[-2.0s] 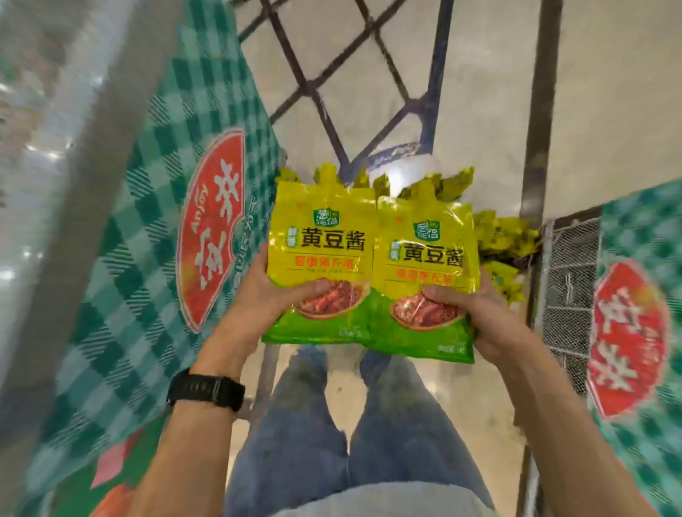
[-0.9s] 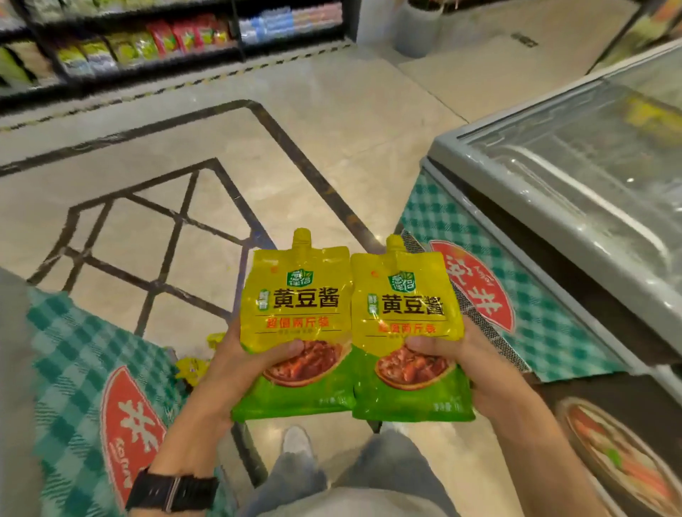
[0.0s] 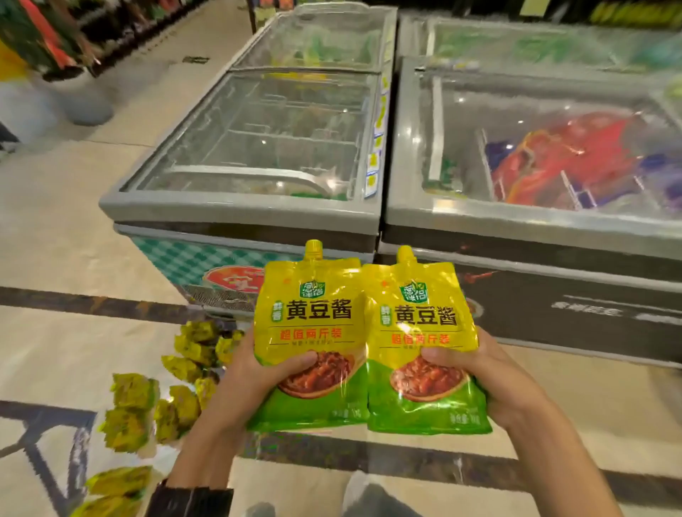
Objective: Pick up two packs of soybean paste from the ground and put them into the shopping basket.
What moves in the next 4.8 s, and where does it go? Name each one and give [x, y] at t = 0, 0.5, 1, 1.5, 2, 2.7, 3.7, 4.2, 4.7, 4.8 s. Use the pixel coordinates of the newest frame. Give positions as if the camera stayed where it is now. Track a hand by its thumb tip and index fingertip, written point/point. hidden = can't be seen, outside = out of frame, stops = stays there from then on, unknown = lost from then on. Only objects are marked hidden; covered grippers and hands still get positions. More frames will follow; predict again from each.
yellow-green soybean paste pouch: [311, 343] [446, 289] [540, 249] outside outside outside outside outside outside outside
yellow-green soybean paste pouch: [422, 348] [509, 378] [575, 409] [664, 448] outside outside outside outside outside outside
left hand: [317, 372]/[296, 325] [484, 291]/[458, 265] [570, 221]/[557, 222] outside outside outside outside outside outside outside
right hand: [426, 375]/[414, 326] [567, 330]/[554, 314] [636, 286]/[640, 292] outside outside outside outside unknown

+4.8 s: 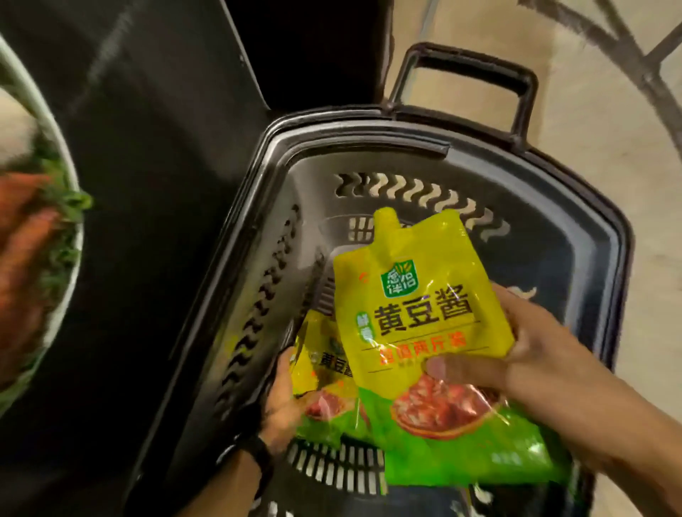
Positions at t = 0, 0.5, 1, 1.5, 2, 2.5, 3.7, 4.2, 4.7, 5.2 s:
yellow-green soybean paste pouch: [325, 378] [314, 371] [315, 376] [317, 374] [314, 375] [313, 371] [313, 371] hidden hidden hidden
yellow-green soybean paste pouch: [432, 350] [379, 293] [388, 276] [384, 280] [382, 279] [378, 295] [378, 295] [378, 295] hidden hidden
left hand: [330, 397]/[295, 353] [339, 372]/[334, 336] [340, 372]/[336, 335] [349, 366]/[349, 334] [348, 368]/[348, 335] [346, 386]/[346, 340] unknown
right hand: [430, 382]/[418, 306] [382, 300]/[359, 267] [373, 297]/[367, 266] [345, 291]/[353, 259] [356, 277]/[352, 256] [378, 309]/[377, 262] unknown

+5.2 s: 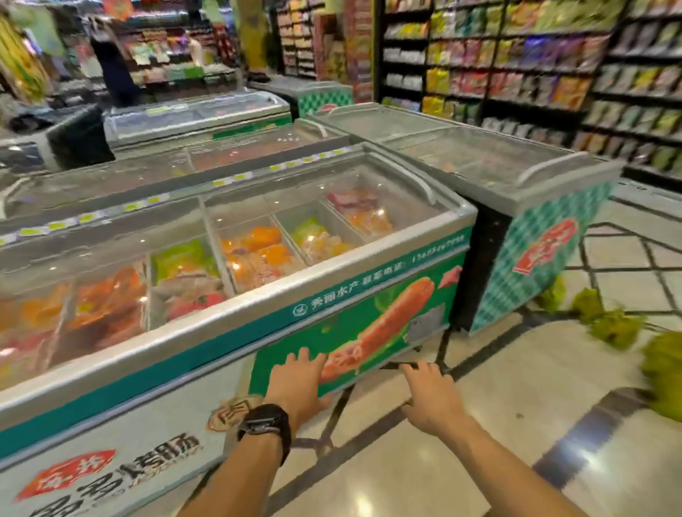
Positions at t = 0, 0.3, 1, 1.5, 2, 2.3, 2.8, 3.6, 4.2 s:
left hand: [334, 392]/[326, 352] [405, 338]/[405, 307] [549, 291]/[551, 266] [609, 269]/[611, 249] [622, 232]/[630, 218] [642, 225]/[645, 214] outside/[679, 207] [630, 315]/[634, 302] [618, 311]/[630, 315]
right hand: [402, 404]/[402, 364] [446, 382]/[457, 348] [603, 332]/[623, 314] [656, 295]/[677, 284] [665, 253]/outside outside outside [651, 327]/[641, 316] [654, 327]/[649, 328]

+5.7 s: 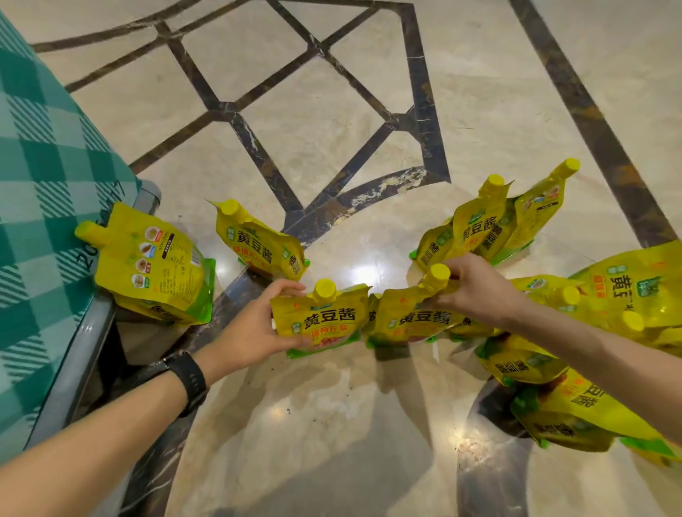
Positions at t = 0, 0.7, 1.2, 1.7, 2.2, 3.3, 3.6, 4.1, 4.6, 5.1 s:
yellow-green soybean paste pouch: [322, 320] [319, 316] [306, 360] [296, 363] [295, 363] [295, 362] [295, 363] [296, 366] [296, 380] outside
yellow-green soybean paste pouch: [413, 313] [413, 313] [410, 320] [406, 362] [387, 332] [383, 364] [382, 367] [382, 368] [399, 378] outside
left hand: [314, 343]/[305, 291] [317, 336]/[303, 296] [298, 374]/[298, 332] [295, 377]/[298, 349] [295, 377]/[293, 350] [300, 369]/[296, 350] [304, 380]/[301, 349] [305, 390]/[300, 349] [311, 406]/[293, 361] unknown
right hand: [416, 303]/[425, 299] [418, 301]/[417, 292] [414, 309]/[414, 303] [403, 340]/[411, 335] [378, 340]/[401, 308] [389, 376]/[391, 347] [382, 373]/[386, 350] [381, 380]/[386, 350] [397, 385]/[399, 353] unknown

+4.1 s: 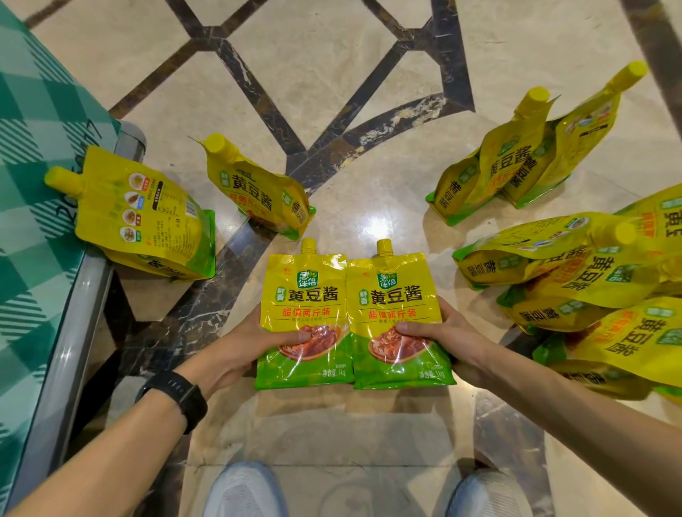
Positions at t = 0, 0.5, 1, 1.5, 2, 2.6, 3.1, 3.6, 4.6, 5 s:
yellow-green soybean paste pouch: [396, 320] [415, 327] hidden hidden hidden hidden hidden hidden hidden hidden
left hand: [314, 345]/[309, 303] [321, 361]/[301, 315] unknown
right hand: [396, 332]/[401, 301] [414, 338]/[415, 304] unknown

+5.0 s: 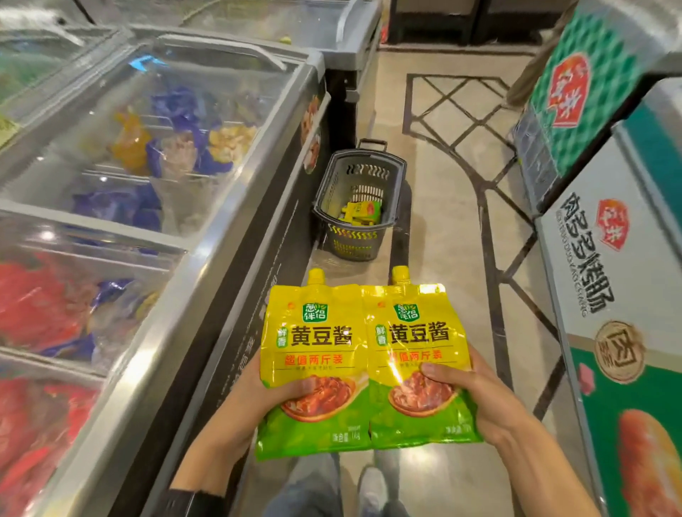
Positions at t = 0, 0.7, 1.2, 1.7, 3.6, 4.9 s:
yellow-green soybean paste pouch: [314, 369] [324, 204] [365, 151] [356, 150] [364, 205] [364, 207]
yellow-green soybean paste pouch: [418, 365] [388, 192] [418, 134] [401, 144] [371, 220] [371, 230]
left hand: [318, 394]/[307, 350] [324, 186]/[323, 193] [373, 125]/[363, 143] [360, 129]/[353, 141] [374, 204]/[373, 211] [366, 207]/[369, 201]
right hand: [417, 386]/[416, 338] [382, 191]/[396, 195] [419, 130]/[421, 142] [398, 134]/[406, 148] [370, 226]/[380, 212] [363, 229]/[365, 225]

